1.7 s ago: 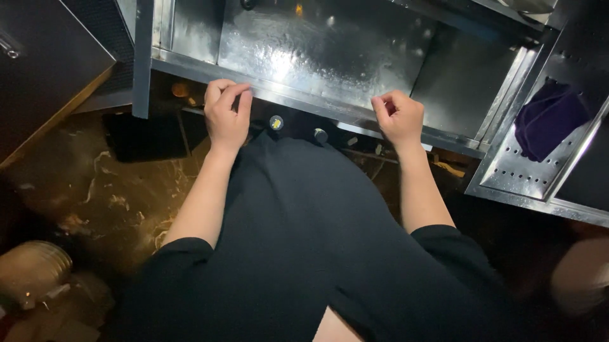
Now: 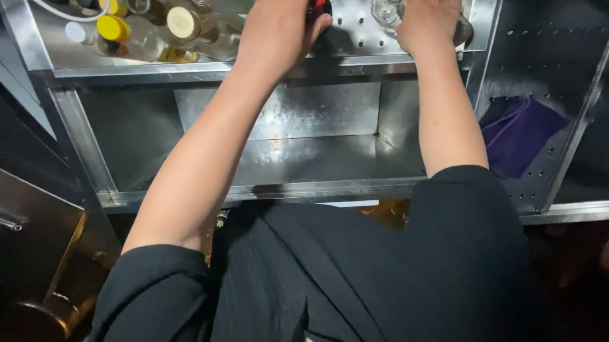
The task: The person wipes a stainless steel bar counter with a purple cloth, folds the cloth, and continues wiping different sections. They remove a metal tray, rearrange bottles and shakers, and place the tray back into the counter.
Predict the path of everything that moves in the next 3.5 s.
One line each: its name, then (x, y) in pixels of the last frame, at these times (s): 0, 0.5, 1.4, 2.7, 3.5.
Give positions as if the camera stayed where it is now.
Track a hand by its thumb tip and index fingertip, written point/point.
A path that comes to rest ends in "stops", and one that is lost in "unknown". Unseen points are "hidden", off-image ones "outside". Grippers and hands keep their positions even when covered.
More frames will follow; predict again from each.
dark bottle with red cap: (317, 11) (281, 18) stops
left hand: (324, 19)/(313, 6) (278, 21)/(262, 2) (277, 17)/outside (153, 290)/(131, 270) unknown
right hand: (399, 25)/(404, 10) (314, 18)/(304, 13) outside (182, 241)/(153, 242) (79, 289)/(49, 282)

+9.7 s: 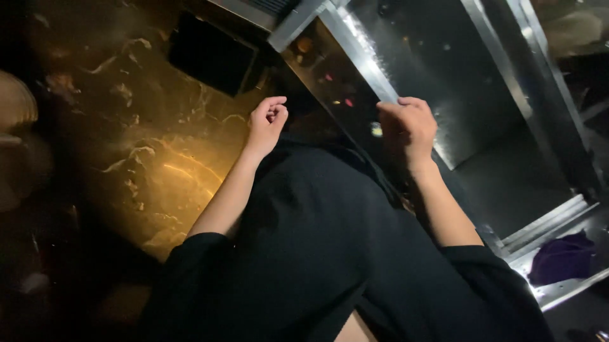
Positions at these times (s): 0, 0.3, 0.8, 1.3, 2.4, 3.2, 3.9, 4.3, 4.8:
flat stainless steel tray lid: outside outside outside outside (238, 2) (445, 136) (457, 158) (454, 157) (484, 171)
left hand: (284, 112)/(284, 101) (192, 52)/(191, 48) outside (44, 10)/(65, 12) (123, 69)/(129, 66) (376, 155)/(389, 148) (388, 136)/(393, 137) (402, 137)/(390, 135) (428, 141)/(407, 133)
right hand: (383, 114)/(375, 108) (300, 89)/(295, 71) (244, 76)/(235, 57) (250, 82)/(243, 57) (306, 124)/(313, 118) (504, 223)/(508, 222) (507, 225)/(510, 227) (504, 221)/(510, 219) (505, 226)/(526, 226)

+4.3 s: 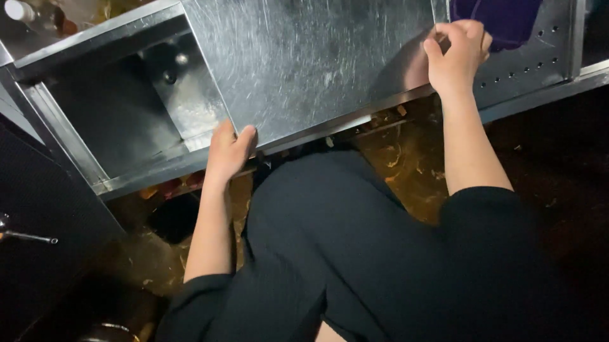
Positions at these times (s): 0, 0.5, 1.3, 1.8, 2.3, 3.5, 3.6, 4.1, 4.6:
flat stainless steel tray lid: (319, 62) (350, 37) (342, 36) stops
left hand: (249, 128)/(246, 133) (271, 98)/(264, 104) (150, 216)/(132, 211) (118, 224)/(108, 217) (123, 192)/(110, 183) (150, 243)/(135, 238) (143, 251)/(129, 246) (137, 278)/(127, 273) (108, 292)/(103, 282)
right hand: (431, 38)/(435, 27) (435, 41)/(447, 20) (185, 180)/(139, 178) (134, 221)/(110, 219) (165, 192)/(139, 185) (184, 208)/(166, 203) (182, 224)/(164, 220) (151, 270)/(137, 265) (87, 276)/(79, 269)

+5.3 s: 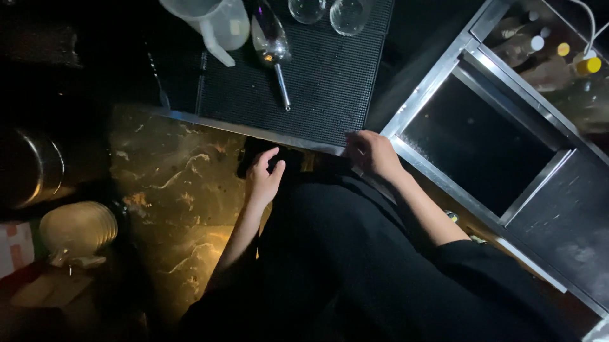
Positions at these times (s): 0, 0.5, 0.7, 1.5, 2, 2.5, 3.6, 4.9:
translucent plastic pitcher: (211, 17) (211, 17) (211, 17) (211, 17) (211, 17) (211, 17) (211, 17) outside
left hand: (283, 161)/(277, 149) (281, 143)/(262, 123) (285, 148)/(260, 123) (288, 141)/(259, 122) (288, 140)/(259, 122) (286, 138)/(259, 121) (288, 139)/(260, 122) (220, 163)/(212, 153)
right hand: (348, 153)/(350, 144) (357, 123)/(356, 114) (356, 120)/(358, 114) (356, 121)/(362, 116) (355, 121)/(362, 116) (355, 121)/(363, 116) (357, 118)/(362, 112) (220, 76)/(229, 53)

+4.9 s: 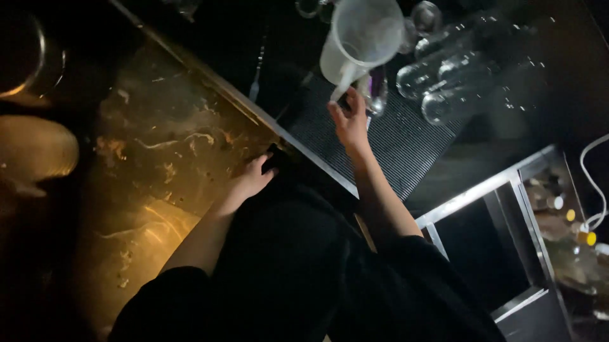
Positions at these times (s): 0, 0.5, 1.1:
translucent plastic pitcher: (362, 40) (341, 71) (293, 42)
left hand: (274, 170)/(266, 155) (278, 166)/(265, 156) (237, 153)/(235, 140)
right hand: (330, 102)/(344, 88) (333, 110)/(335, 106) (288, 106)/(287, 92)

